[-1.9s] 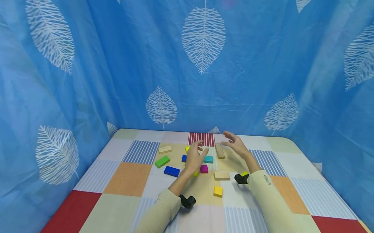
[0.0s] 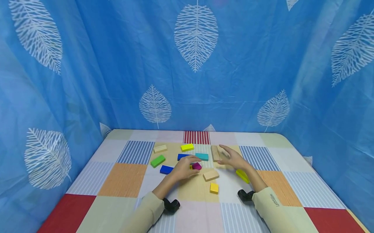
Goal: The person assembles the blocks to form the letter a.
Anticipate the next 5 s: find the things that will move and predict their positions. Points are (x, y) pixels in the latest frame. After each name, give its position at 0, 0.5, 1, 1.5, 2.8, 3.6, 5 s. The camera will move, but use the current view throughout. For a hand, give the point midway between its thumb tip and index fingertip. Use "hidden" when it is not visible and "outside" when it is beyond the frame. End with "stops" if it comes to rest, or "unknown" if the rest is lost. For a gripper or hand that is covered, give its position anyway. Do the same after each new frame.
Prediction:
magenta cube: (197, 166) (198, 168) (215, 166) stops
left hand: (203, 167) (201, 168) (217, 166) (217, 167) (215, 178) (214, 174) (216, 168)
right hand: (220, 154) (220, 161) (219, 165) (218, 168) (220, 160) (220, 162) (219, 156)

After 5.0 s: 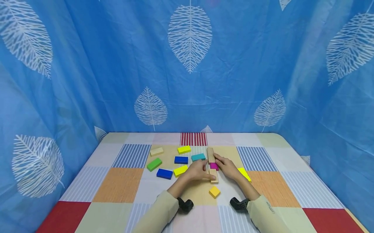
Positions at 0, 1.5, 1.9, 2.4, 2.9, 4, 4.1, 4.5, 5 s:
right hand: (216, 157) (216, 170) stops

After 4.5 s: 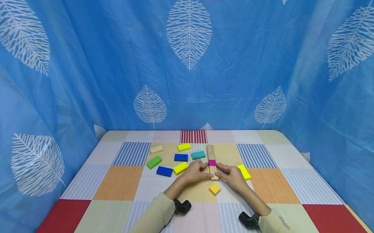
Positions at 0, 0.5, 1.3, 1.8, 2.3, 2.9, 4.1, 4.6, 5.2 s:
right hand: (217, 169) (217, 168) (212, 163) stops

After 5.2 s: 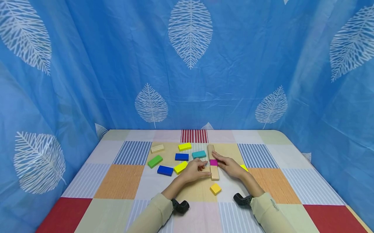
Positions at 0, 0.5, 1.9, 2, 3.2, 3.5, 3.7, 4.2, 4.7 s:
left hand: (211, 168) (211, 169) (213, 172) (213, 172) (200, 154) (201, 148) stops

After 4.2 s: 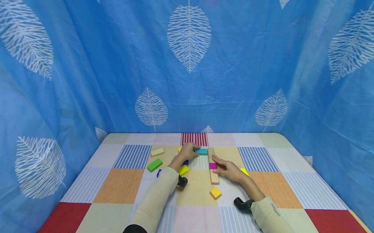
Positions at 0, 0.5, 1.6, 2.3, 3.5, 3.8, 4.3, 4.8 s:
yellow rectangular block: (180, 150) (180, 150) (186, 149) (189, 150) stops
blue rectangular block: (186, 162) (186, 162) (186, 162) (186, 162) (186, 162) (181, 161) (182, 159) (200, 165)
left hand: (201, 152) (203, 150) (186, 151) (189, 150) (184, 154) (183, 159) (183, 158) (201, 164)

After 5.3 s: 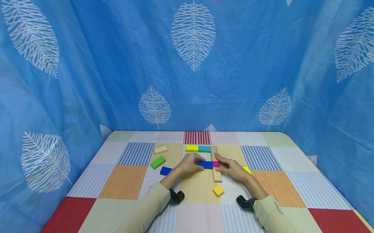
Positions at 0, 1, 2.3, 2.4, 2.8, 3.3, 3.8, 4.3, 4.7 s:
yellow rectangular block: hidden hidden (184, 166) (185, 163) (191, 163) stops
left hand: (206, 165) (206, 163) (186, 166) (187, 163) (193, 162) (194, 163) (194, 164) (185, 159) (173, 171)

